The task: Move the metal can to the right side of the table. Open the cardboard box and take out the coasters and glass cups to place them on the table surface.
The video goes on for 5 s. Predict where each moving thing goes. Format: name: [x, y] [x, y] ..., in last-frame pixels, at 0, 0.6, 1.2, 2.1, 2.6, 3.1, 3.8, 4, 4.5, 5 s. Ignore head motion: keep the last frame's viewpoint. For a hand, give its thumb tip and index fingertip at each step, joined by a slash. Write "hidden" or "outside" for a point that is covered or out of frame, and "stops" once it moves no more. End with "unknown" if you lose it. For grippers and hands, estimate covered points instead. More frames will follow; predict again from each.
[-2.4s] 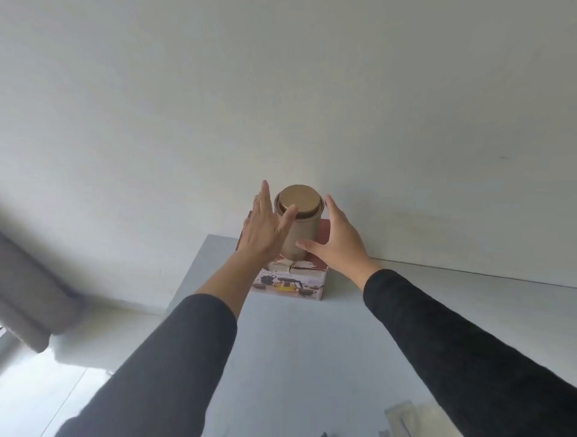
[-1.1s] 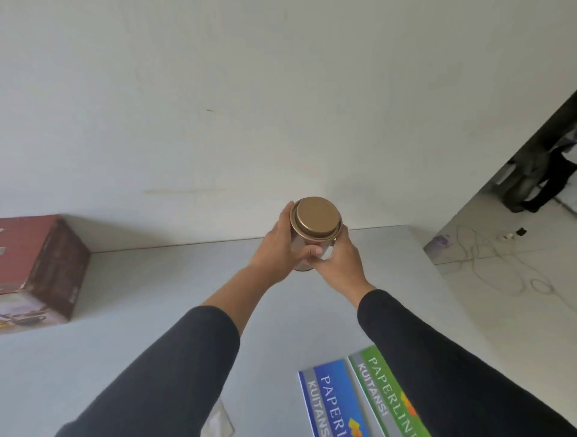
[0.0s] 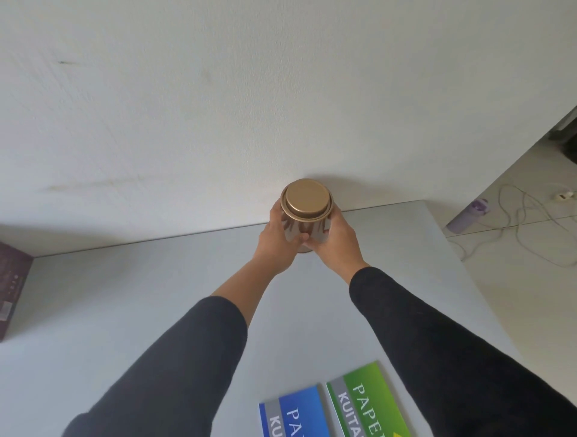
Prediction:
left hand: [304, 234]/[281, 198] [227, 239]/[191, 203] outside outside outside outside outside outside outside outside
right hand: [300, 236]/[317, 202] [265, 262]/[306, 240] outside outside outside outside outside outside outside outside

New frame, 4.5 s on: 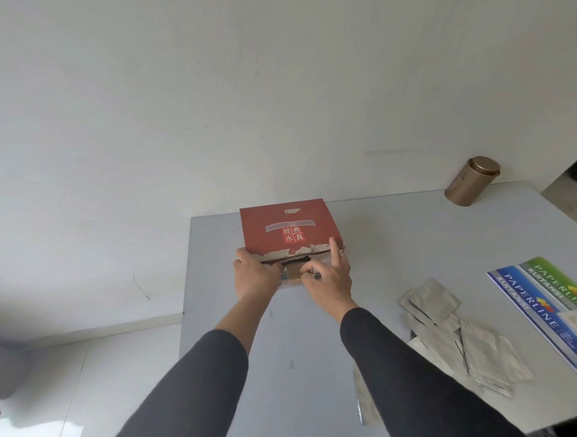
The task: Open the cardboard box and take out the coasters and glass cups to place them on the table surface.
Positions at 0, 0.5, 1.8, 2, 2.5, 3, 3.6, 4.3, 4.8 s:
left hand: [276, 264]/[252, 254] [264, 249]/[253, 246] [260, 216]/[256, 197] [246, 208]/[250, 191] [244, 244]/[244, 224] [261, 249]/[250, 234] [259, 248]/[250, 238] [285, 253]/[278, 240] [282, 256]/[283, 244]
right hand: [305, 272]/[300, 276] [320, 237]/[324, 242] [284, 248]/[275, 245] [281, 246]/[284, 242] [342, 235]/[350, 228] [319, 239]/[327, 227] [295, 245]/[297, 211] [304, 257]/[298, 215] [307, 257]/[300, 218]

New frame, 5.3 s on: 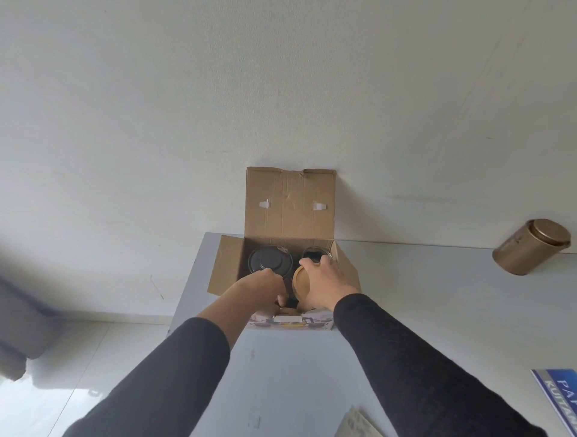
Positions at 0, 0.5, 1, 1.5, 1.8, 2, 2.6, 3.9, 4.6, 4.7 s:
round wooden coaster: [307, 283] [308, 282] [308, 280] [320, 255] [349, 252] [400, 260] [472, 270] [452, 262] [462, 267] [462, 267]
round wooden coaster: [287, 309] [287, 308] [285, 304] [285, 288] [295, 266] [335, 253] [422, 267] [421, 260] [416, 260] [416, 260]
left hand: [279, 303]/[287, 301] [275, 300]/[277, 295] [275, 300]/[274, 298] [271, 281]/[273, 272] [288, 257]/[283, 251] [324, 244]/[318, 239] [412, 264]/[406, 262] [429, 274]/[422, 247] [420, 259]/[407, 227] [410, 255]/[398, 225]
right hand: [297, 303]/[301, 258] [297, 304]/[301, 259] [292, 301]/[303, 255] [296, 268]/[327, 224] [323, 267]/[362, 221] [373, 274]/[411, 232] [455, 282]/[469, 255] [444, 272]/[442, 252] [448, 253]/[455, 228] [441, 247]/[448, 223]

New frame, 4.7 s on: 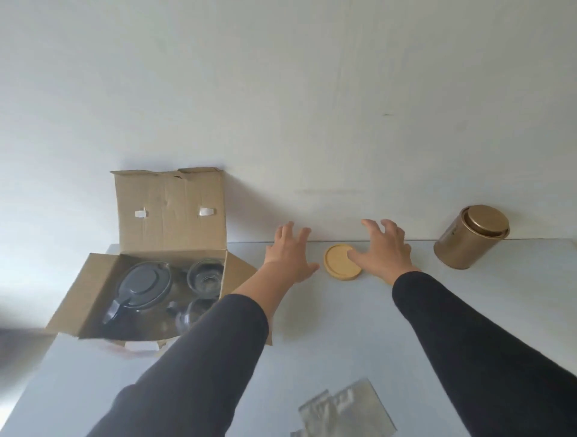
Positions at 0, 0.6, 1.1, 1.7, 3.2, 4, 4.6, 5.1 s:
glass cup with black handle: [195, 315] [195, 315] [195, 315] [189, 313] [385, 308] [411, 302] [415, 307] [415, 307]
left hand: [317, 261]/[306, 225] [150, 296]/[151, 261] [151, 296]/[157, 264] [152, 297]/[158, 263] [334, 332]/[308, 294] [363, 343]/[330, 295] [290, 281]/[277, 251] [157, 279]/[156, 256]
right hand: [351, 251]/[364, 220] [189, 302]/[218, 286] [159, 322]/[192, 296] [173, 328]/[211, 283] [355, 309]/[407, 284] [384, 309]/[421, 280] [334, 270]/[342, 249] [184, 294]/[214, 265]

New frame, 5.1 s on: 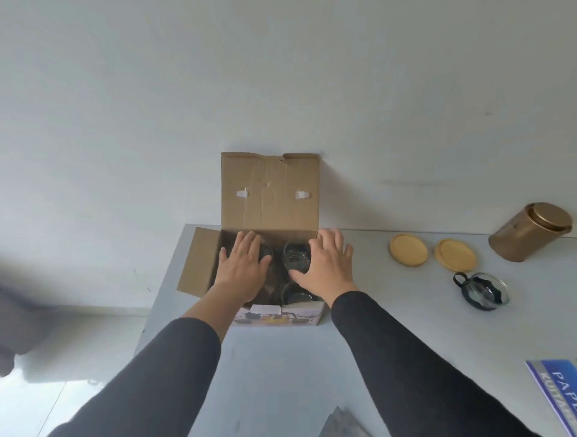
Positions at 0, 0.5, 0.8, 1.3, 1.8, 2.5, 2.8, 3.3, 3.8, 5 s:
glass cup with black handle: [298, 256] [297, 255] [306, 242] [396, 270] [423, 290] stops
left hand: [267, 252]/[258, 233] [267, 254]/[259, 231] [269, 253]/[261, 232] [345, 253]/[339, 229] [385, 324]/[368, 292] [378, 323]/[368, 285] [388, 308]/[370, 284] [300, 229]/[301, 210] [268, 253]/[265, 233] [268, 254]/[266, 233]
right hand: [290, 268]/[311, 243] [285, 269]/[313, 241] [286, 259]/[318, 230] [371, 279]/[404, 256] [405, 303]/[430, 277] [410, 299]/[434, 272] [431, 285]/[444, 263] [345, 247]/[349, 236] [307, 272]/[301, 270] [295, 272]/[297, 274]

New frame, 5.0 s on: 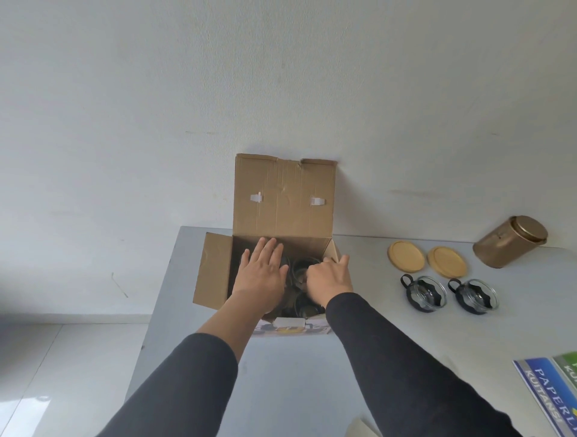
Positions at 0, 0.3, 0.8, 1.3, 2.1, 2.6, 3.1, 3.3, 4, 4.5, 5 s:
glass cup with black handle: [307, 273] [306, 274] [306, 265] [390, 257] [491, 335] [489, 333] [497, 336] stops
left hand: [286, 261]/[281, 239] [286, 261]/[281, 239] [287, 261]/[280, 239] [329, 251]/[329, 230] [416, 347]/[395, 316] [417, 345]/[396, 315] [396, 298]/[391, 277] [342, 279]/[339, 254] [280, 265]/[276, 243] stops
right hand: [310, 279]/[311, 281] [300, 281]/[308, 277] [296, 276]/[307, 245] [372, 268]/[408, 232] [486, 349]/[505, 320] [488, 346]/[505, 316] [488, 286]/[483, 277] [422, 274]/[415, 264] [308, 295]/[308, 278] [309, 286]/[306, 288] [303, 282]/[298, 272]

